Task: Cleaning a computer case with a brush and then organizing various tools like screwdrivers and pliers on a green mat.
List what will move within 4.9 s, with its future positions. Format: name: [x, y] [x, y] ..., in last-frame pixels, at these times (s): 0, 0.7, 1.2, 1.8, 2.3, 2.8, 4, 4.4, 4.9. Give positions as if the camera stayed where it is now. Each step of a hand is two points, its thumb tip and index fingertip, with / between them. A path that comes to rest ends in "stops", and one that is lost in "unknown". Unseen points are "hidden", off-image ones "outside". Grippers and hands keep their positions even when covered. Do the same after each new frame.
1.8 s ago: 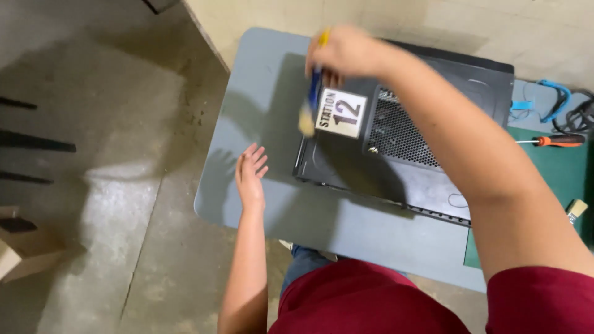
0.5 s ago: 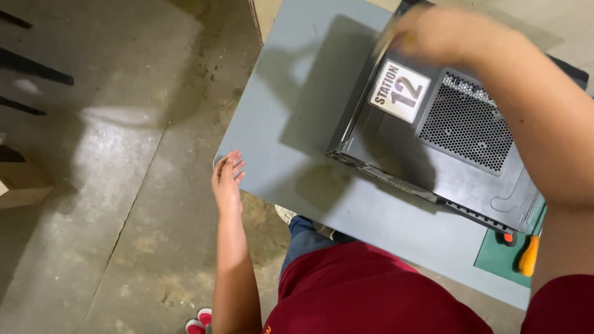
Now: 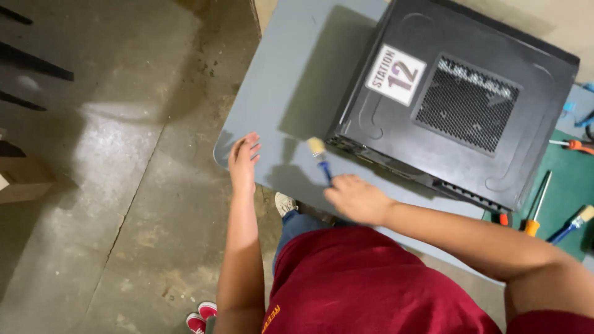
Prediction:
blue-handled paintbrush: [325, 167] [338, 176] [351, 174] [325, 175] [322, 176] [378, 195] [363, 192] [445, 228] [542, 274]
left hand: [249, 140]/[255, 136] [285, 139]/[290, 136] [289, 141]/[296, 139] [283, 139]/[290, 138] [293, 141]/[299, 140] [293, 145]/[299, 143] [313, 147]/[319, 146] [312, 147]/[318, 146] [364, 172]/[369, 171]
right hand: [333, 203]/[334, 196] [335, 215]/[336, 208] [350, 207]/[349, 203] [319, 211]/[315, 205] [318, 207]/[317, 203] [351, 217]/[348, 210] [344, 223]/[345, 219] [418, 241]/[416, 237] [521, 297]/[529, 286]

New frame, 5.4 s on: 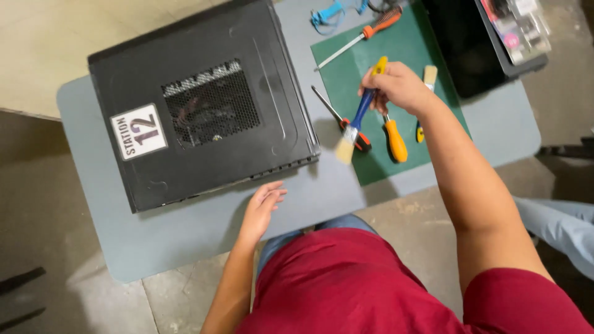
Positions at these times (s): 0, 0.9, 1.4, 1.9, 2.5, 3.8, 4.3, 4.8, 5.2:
black computer case: [204, 107] [205, 107] [204, 109] [208, 119] [201, 136] [181, 131] [188, 128] [197, 122] [202, 121]
blue-handled paintbrush: [361, 111] [346, 82] [348, 97] [350, 96] stops
left hand: [277, 193]/[282, 185] [269, 169]/[288, 170] [271, 170]/[287, 169] [272, 177]/[284, 180] [234, 210]/[237, 210] [118, 194]/[122, 201] [123, 182]/[127, 191] [134, 174]/[137, 185] [136, 173]/[139, 184]
right hand: [369, 85]/[366, 95] [355, 102]/[348, 95] [363, 116]/[363, 107] [227, 28]/[243, 16] [257, 65]/[284, 55] [261, 144]/[286, 130] [263, 149]/[290, 135] [261, 141]/[289, 127] [268, 140]/[292, 125]

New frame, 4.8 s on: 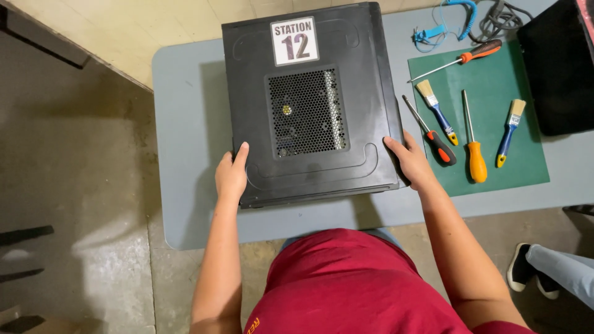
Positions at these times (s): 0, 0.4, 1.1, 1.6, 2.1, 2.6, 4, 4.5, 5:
yellow-handled screwdriver: [473, 143] [473, 143] [473, 143] [473, 143] [473, 143] [473, 143] [428, 140] [428, 135] [417, 141]
black and red screwdriver: [431, 135] [431, 135] [431, 135] [431, 135] [431, 135] [431, 135] [429, 144] [430, 140] [419, 146]
blue anti-static wrist strap with coiled cord: [445, 25] [445, 25] [445, 25] [445, 25] [464, 23] outside [593, 108] outside [589, 117]
left hand: [248, 141]/[232, 154] [249, 140]/[233, 153] [449, 23]/[436, 14] [442, 49]/[443, 33] [455, 27]/[464, 22] outside [433, 142]/[437, 143] [433, 135]/[437, 135] [419, 140]/[420, 138]
right hand: [379, 133]/[395, 127] [383, 134]/[396, 127] [539, 122]/[534, 112] [575, 105]/[563, 99] [581, 42]/[576, 29] outside [586, 104]/[577, 101] [592, 111]/[582, 108] [588, 115]/[575, 111]

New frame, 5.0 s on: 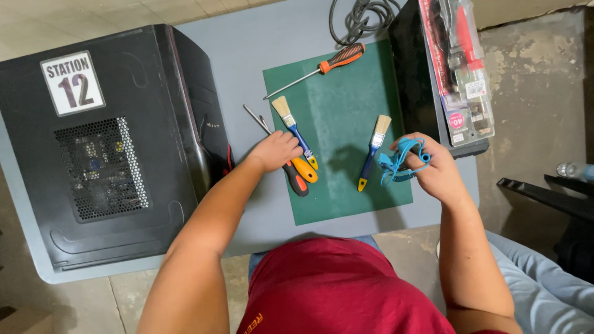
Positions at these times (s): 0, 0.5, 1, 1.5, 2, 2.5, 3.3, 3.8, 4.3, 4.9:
yellow-handled screwdriver: [291, 154] [287, 152] [290, 151] [293, 143] [318, 57] [325, 58] [282, 40] [315, 34] [319, 37] [324, 34]
black and red screwdriver: [286, 162] [285, 163] [286, 163] [293, 154] [327, 67] [337, 73] [300, 50] [326, 43] stops
orange and black ribbed screwdriver: [324, 68] [324, 68] [324, 68] [324, 68] [326, 61] [331, 63] [288, 38] [318, 34] hidden hidden
blue anti-static wrist strap with coiled cord: [403, 159] [398, 160] [392, 162] [394, 163] [393, 169] [387, 165] [351, 31] outside outside [368, 24]
coiled black power cable: [362, 19] [362, 19] [362, 19] [362, 19] [362, 19] [362, 19] [358, 5] outside outside outside
left hand: [292, 153]/[292, 152] [291, 150]/[293, 152] [291, 153]/[297, 152] [301, 151]/[299, 143] [312, 70]/[320, 54] [326, 74]/[326, 56] [288, 50]/[288, 29] [317, 43]/[322, 21] [323, 44]/[333, 19] [335, 31]/[345, 15]
right hand: [403, 155]/[392, 150] [396, 155]/[386, 151] [389, 157]/[380, 155] [393, 154]/[386, 151] [395, 160]/[387, 155] [389, 154]/[383, 152] [368, 23]/[366, 20] outside outside [356, 35]/[379, 24]

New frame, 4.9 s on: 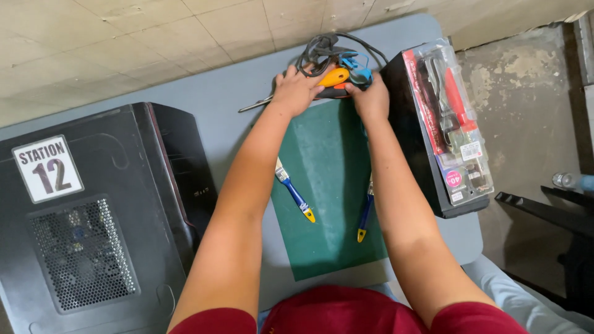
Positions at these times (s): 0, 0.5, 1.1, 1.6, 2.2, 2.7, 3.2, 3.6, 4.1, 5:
blue anti-static wrist strap with coiled cord: [355, 69] [353, 71] [439, 161] [487, 180] [481, 159] [486, 156] [434, 130] [306, 78] [311, 80] [298, 80]
black toolbox with clear tool pack on top: [438, 128] [438, 128] [438, 128] [440, 122] [430, 109] [428, 103] [419, 102] stops
left hand: [323, 85]/[332, 68] [327, 93]/[335, 71] [326, 116]/[325, 94] [424, 79]/[395, 44] [407, 66]/[382, 31] [409, 60]/[390, 24] [464, 146]/[515, 110] [284, 95]/[276, 95] [287, 92]/[282, 86] [278, 159]/[252, 145]
right hand: [344, 85]/[367, 72] [349, 81]/[363, 77] [505, 188]/[489, 177] [501, 179]/[489, 173] [492, 165]/[482, 160] [493, 159]/[481, 155] [456, 187]/[466, 184] [362, 77]/[351, 63] [353, 74]/[351, 62] [377, 205]/[396, 185]

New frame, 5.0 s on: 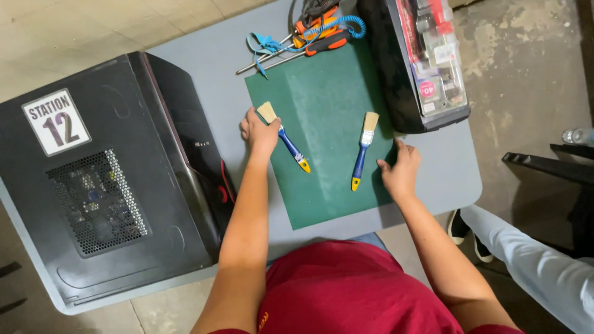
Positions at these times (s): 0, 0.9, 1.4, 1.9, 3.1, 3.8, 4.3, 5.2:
blue-handled paintbrush: [286, 139] [276, 143] [277, 141] [263, 62] [298, 58] [282, 42] [274, 42] [218, 132]
blue-handled paintbrush: [364, 150] [290, 144] [284, 141] [268, 57] [304, 61] [287, 45] [279, 45] [224, 120]
left hand: [279, 121]/[252, 109] [275, 139]/[257, 139] [259, 224]/[249, 207] [196, 258]/[188, 235] [191, 237]/[180, 221] [199, 234]/[192, 222] [199, 233]/[194, 223] [207, 166]/[188, 146]
right hand: [379, 162]/[397, 140] [287, 153]/[295, 146] [276, 148]/[288, 144] [272, 72]/[277, 59] [312, 63]/[310, 58] [294, 43]/[293, 35] [293, 49]/[287, 42] [222, 136]/[226, 133]

